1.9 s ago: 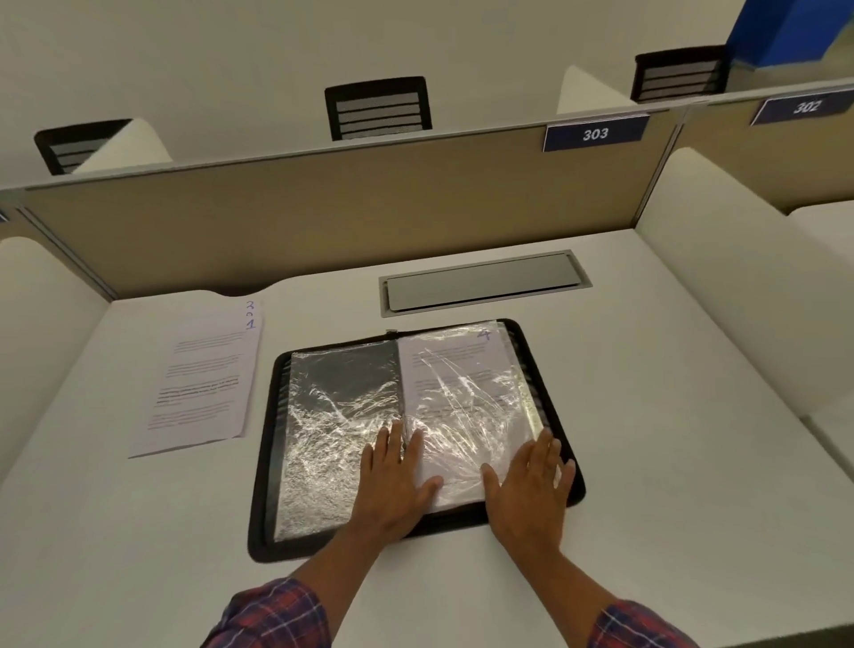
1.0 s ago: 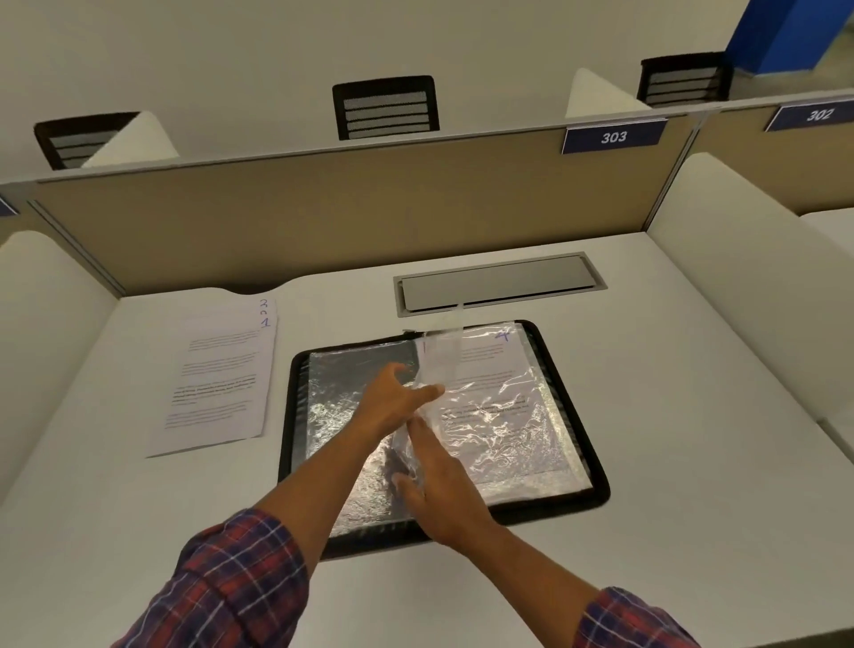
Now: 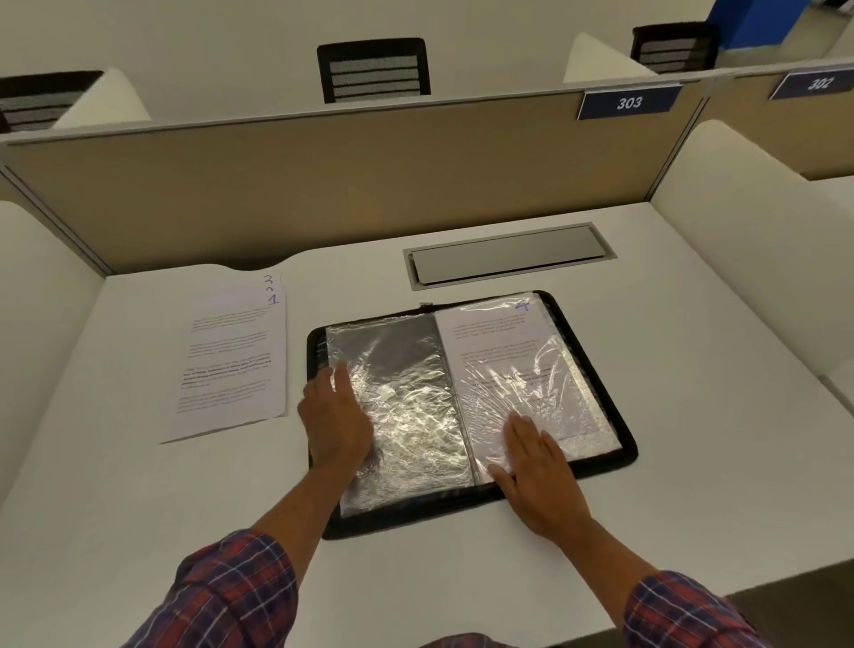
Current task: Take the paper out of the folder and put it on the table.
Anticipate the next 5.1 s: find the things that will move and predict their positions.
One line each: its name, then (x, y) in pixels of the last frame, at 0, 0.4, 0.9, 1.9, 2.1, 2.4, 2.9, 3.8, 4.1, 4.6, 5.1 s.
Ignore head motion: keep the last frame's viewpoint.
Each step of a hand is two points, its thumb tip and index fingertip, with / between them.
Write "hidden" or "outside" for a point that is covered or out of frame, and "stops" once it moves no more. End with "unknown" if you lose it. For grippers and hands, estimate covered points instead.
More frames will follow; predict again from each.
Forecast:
printed sheet marked 4: (515, 379) (515, 379) (515, 379) (515, 379) (515, 379) (515, 379) (530, 360) (541, 404) (544, 405) (564, 440) (592, 498)
clear plastic sleeve: (398, 410) (395, 387) stops
clear plastic sleeve: (522, 381) (522, 381) (522, 381) (525, 361) (524, 358) (521, 357) stops
left hand: (357, 415)/(349, 371) (506, 468)/(496, 433) (520, 463)/(509, 421) (520, 431)/(515, 437) (514, 421)/(516, 430) (517, 423)/(517, 427) (513, 423)/(516, 425) (548, 494)/(544, 436) (522, 492)/(531, 459) (557, 544)/(554, 522) (579, 557)/(562, 525)
right hand: (494, 464)/(510, 421) (529, 480)/(540, 440) (551, 478)/(555, 439) (562, 468)/(557, 440) (554, 464)/(549, 439) (542, 458)/(539, 439) (534, 448)/(534, 434) (576, 491)/(577, 459) (607, 440)/(618, 424) (603, 431)/(616, 438) (605, 455)/(607, 451)

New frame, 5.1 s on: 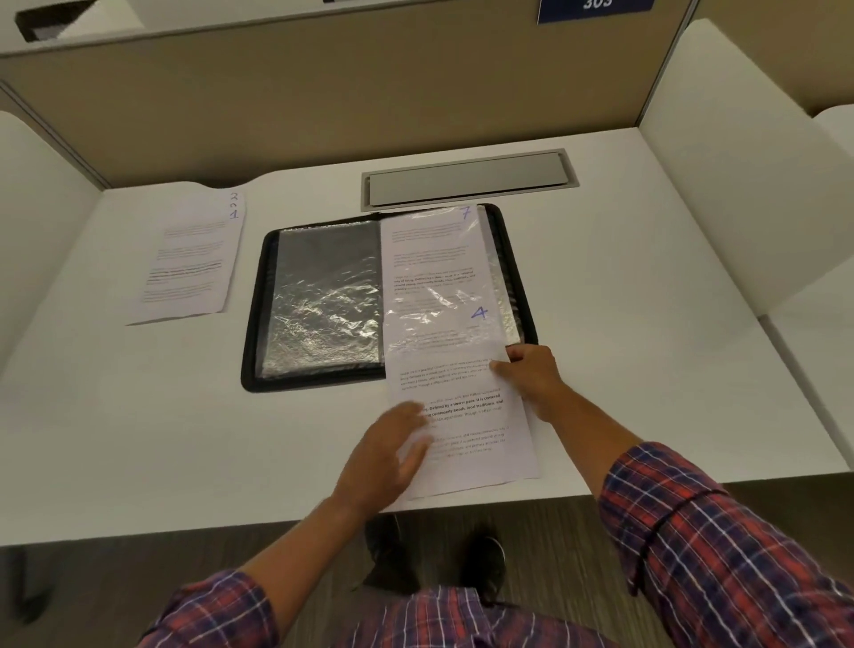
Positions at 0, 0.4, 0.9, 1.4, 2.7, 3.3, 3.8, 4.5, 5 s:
printed sheet marked 4: (458, 397) (475, 433) (469, 404) (384, 359) (195, 282) (201, 286) (185, 279) stops
left hand: (427, 440)/(425, 416) (404, 387)/(385, 386) (399, 382)/(408, 378) (320, 328)/(322, 326) (148, 252)/(144, 255) (165, 257)/(145, 250) (255, 272)/(239, 254) (367, 325)/(352, 294) (373, 275)/(362, 283)
right hand: (491, 366)/(492, 362) (508, 391)/(504, 382) (507, 361)/(499, 354) (431, 326)/(436, 327) (232, 253)/(233, 257) (227, 253)/(243, 245) (292, 282)/(317, 249) (448, 325)/(492, 321) (407, 302)/(418, 283)

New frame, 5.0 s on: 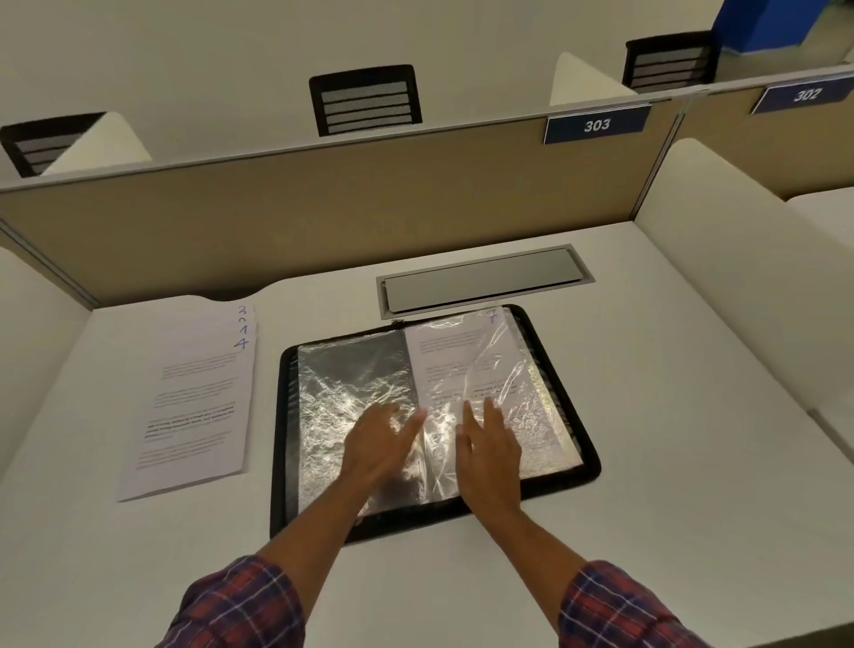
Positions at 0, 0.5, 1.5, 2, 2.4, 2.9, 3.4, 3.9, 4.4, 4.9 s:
printed sheet marked 7: (475, 394) (475, 394) (475, 394) (475, 394) (475, 394) (475, 390) (481, 415) (482, 415) (495, 469) (512, 521)
clear plastic sleeve: (480, 394) (371, 389) (358, 425) stops
left hand: (424, 408)/(402, 408) (363, 401)/(355, 378) (461, 479)/(455, 450) (477, 478)/(477, 475) (480, 464)/(472, 477) (474, 457)/(471, 459) (492, 508)/(480, 467) (463, 514)/(463, 507) (482, 596)/(483, 582) outside
right hand: (459, 431)/(466, 406) (388, 459)/(402, 414) (517, 499)/(531, 459) (534, 508)/(539, 472) (513, 511)/(509, 480) (491, 496)/(491, 455) (527, 510)/(514, 488) (552, 498)/(554, 478) (558, 481)/(566, 481) (555, 509)/(556, 505)

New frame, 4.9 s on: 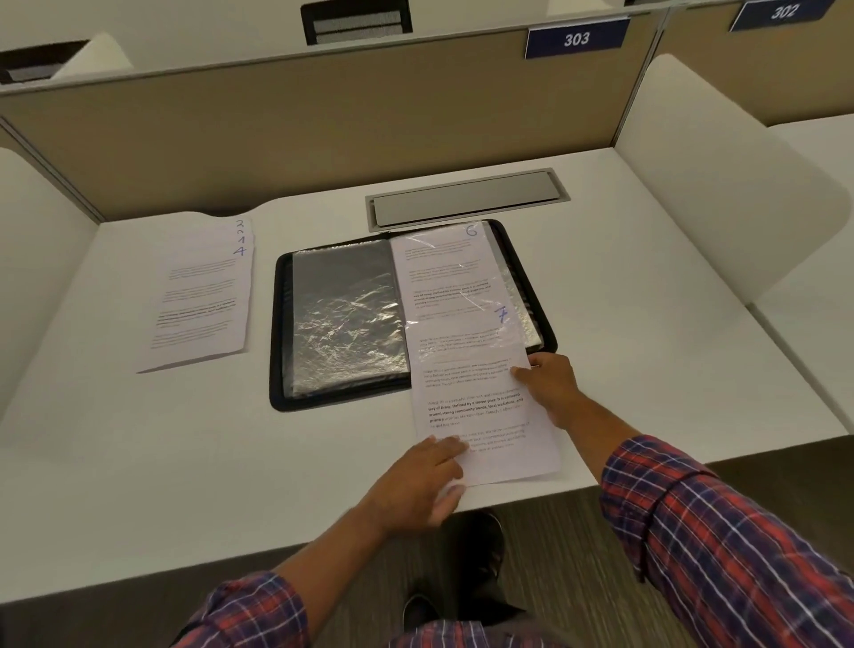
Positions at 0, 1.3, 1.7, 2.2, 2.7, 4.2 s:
printed sheet marked 7: (479, 395) (435, 413) (365, 374) (256, 347) (204, 318) (201, 321)
left hand: (458, 482)/(458, 468) (365, 389)/(369, 385) (294, 353)/(294, 354) (184, 320)/(179, 318) (145, 293)/(144, 294) (338, 310)/(316, 282)
right hand: (512, 372)/(512, 367) (475, 378)/(477, 376) (411, 339)/(408, 346) (300, 312)/(299, 319) (246, 289)/(246, 296) (402, 322)/(434, 296)

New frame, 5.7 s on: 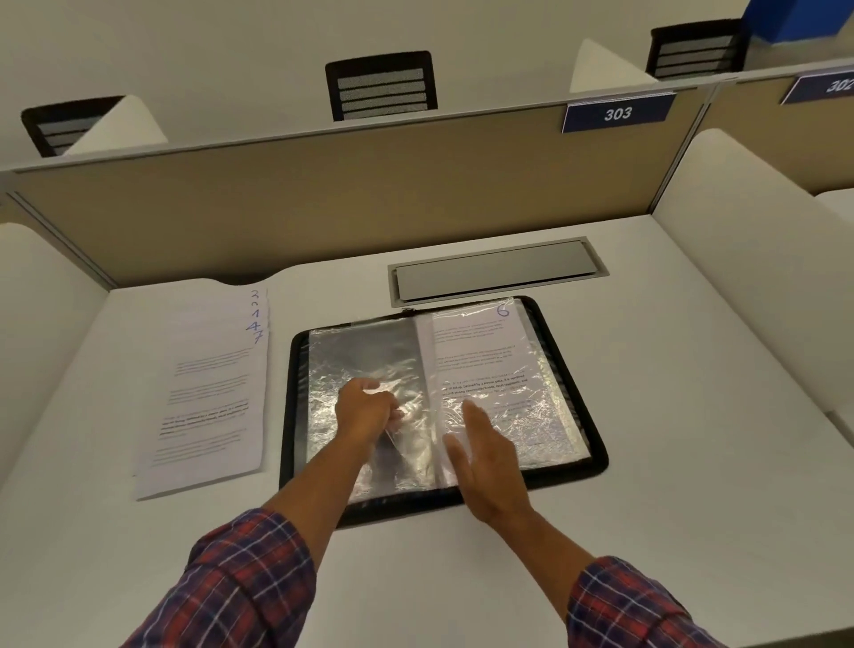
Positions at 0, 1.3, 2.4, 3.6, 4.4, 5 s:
printed sheet marked 6: (491, 385) (491, 385) (491, 382) (500, 428) (530, 524) (582, 593)
clear plastic sleeve: (387, 394) (363, 405) stops
left hand: (391, 405)/(379, 388) (489, 482)/(483, 463) (482, 443)/(481, 453) (485, 516)/(485, 506) (500, 560)/(481, 537) (481, 542)/(483, 547)
right hand: (448, 437)/(465, 402) (525, 498)/(550, 462) (491, 485)/(505, 435) (579, 457)/(589, 449) (568, 490)/(571, 484) (616, 530)/(608, 515)

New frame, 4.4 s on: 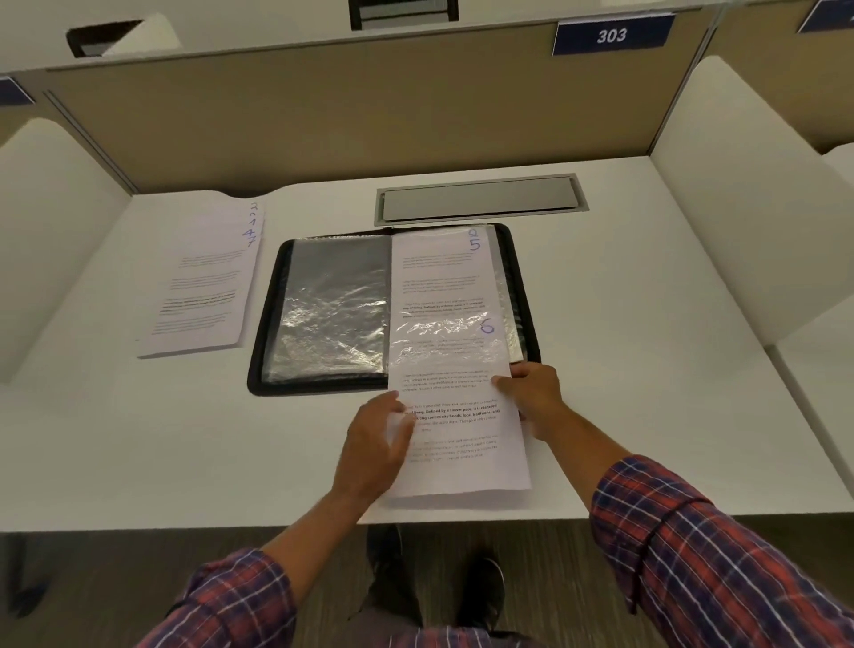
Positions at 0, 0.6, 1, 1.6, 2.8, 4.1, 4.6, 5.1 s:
printed sheet marked 6: (454, 405) (484, 458) (462, 431) (386, 361) (200, 308) stops
left hand: (413, 419)/(404, 404) (405, 409)/(407, 414) (391, 391)/(393, 390) (319, 321)/(323, 320) (158, 273)/(156, 275) (257, 279)/(239, 256) (362, 313)/(348, 284) (403, 340)/(393, 308)
right hand: (494, 382)/(497, 378) (520, 409)/(519, 400) (517, 395)/(492, 385) (432, 327)/(439, 336) (243, 282)/(250, 283) (304, 303)/(330, 271) (422, 334)/(460, 310) (468, 345)/(492, 337)

